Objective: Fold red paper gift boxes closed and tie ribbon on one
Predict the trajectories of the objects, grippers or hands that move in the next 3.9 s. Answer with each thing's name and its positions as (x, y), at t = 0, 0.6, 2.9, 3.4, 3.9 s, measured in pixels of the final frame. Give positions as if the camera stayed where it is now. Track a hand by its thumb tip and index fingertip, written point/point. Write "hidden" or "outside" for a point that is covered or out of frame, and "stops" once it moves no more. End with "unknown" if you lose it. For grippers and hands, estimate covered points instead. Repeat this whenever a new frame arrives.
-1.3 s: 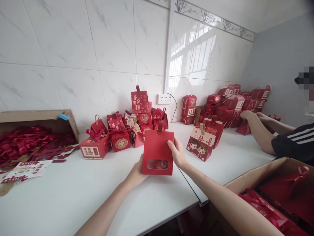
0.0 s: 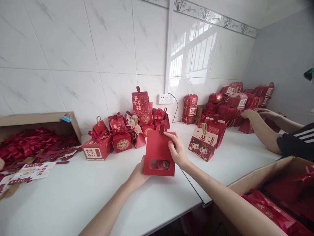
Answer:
red gift box with oval window: (160, 154) (160, 154) hidden outside hidden
right hand: (171, 142)/(163, 133) (170, 141)/(169, 130) outside outside unknown

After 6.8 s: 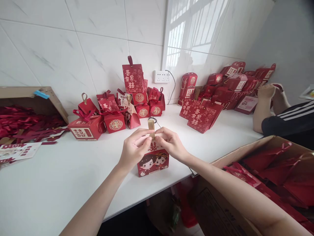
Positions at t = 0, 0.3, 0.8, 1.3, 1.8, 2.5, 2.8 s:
left hand: (150, 138)/(155, 132) (152, 137)/(156, 132) (152, 135)/(156, 132) (150, 139)/(156, 133) (151, 138)/(155, 133) (153, 138)/(155, 134) (152, 140)/(150, 127)

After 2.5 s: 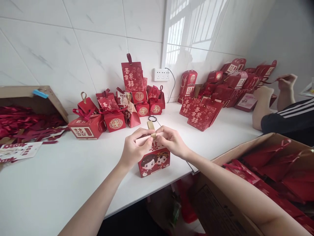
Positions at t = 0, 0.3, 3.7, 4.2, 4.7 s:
red tapered gift box with gold characters and red loop: (202, 116) (202, 116) (202, 116) (198, 116) (157, 171)
left hand: (152, 137)/(155, 133) (152, 139)/(150, 126) (155, 142)/(154, 144) (148, 142)/(150, 143) (142, 133)/(148, 131)
right hand: (155, 137)/(155, 138) (159, 133)/(159, 136) (269, 172)/(277, 178) (205, 111)/(203, 109) (161, 136)/(163, 137)

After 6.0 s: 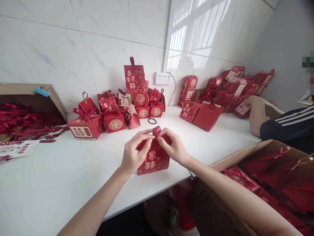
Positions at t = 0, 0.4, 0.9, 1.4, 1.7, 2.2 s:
red tapered gift box with gold characters and red loop: (154, 157) (154, 157) (154, 157) (153, 153) (160, 138) (159, 138)
left hand: (151, 139)/(154, 138) (150, 138)/(157, 133) (152, 138)/(157, 133) (151, 142)/(145, 122) (152, 145)/(142, 129) (154, 152)/(144, 131)
right hand: (158, 136)/(158, 139) (158, 136)/(158, 138) (159, 137)/(158, 139) (161, 135)/(160, 137) (176, 125)/(176, 126) (175, 126)/(172, 125)

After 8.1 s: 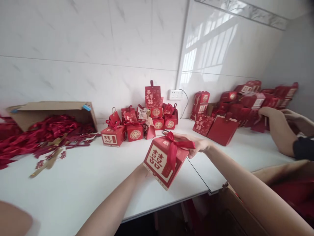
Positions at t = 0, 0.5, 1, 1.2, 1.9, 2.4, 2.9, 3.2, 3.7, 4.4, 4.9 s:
red gift box with satin ribbon bow: (166, 159) (164, 146) (165, 145) (165, 147) (165, 145) (166, 148) (167, 149) (166, 149) (162, 146) (161, 146) (167, 149)
right hand: (188, 159)/(163, 136) (173, 154)/(167, 150) (172, 155)/(169, 148) (174, 156)/(169, 149) (163, 158)/(168, 165) (167, 165)/(171, 168) (167, 168)/(172, 172) (168, 170)/(174, 173) (168, 163)/(171, 175) (173, 166)/(178, 171) (175, 144)/(177, 147)

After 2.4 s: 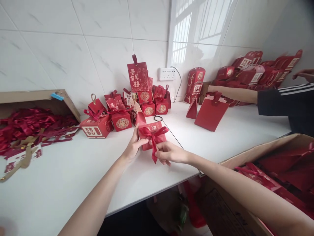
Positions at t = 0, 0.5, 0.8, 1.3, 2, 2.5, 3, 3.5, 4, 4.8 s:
left hand: (149, 137)/(145, 123) (155, 136)/(145, 127) (154, 137)/(144, 126) (150, 133)/(142, 127) (149, 132)/(141, 128) (155, 137)/(147, 124) (148, 131)/(145, 136) (144, 131)/(141, 139) stops
right hand: (154, 156)/(158, 158) (155, 158)/(160, 161) (156, 160)/(162, 162) (155, 153)/(161, 163) (162, 155)/(167, 159) (163, 132)/(165, 135) (163, 131)/(168, 136) (164, 129)/(168, 135) (166, 126)/(167, 133) (159, 150)/(155, 149)

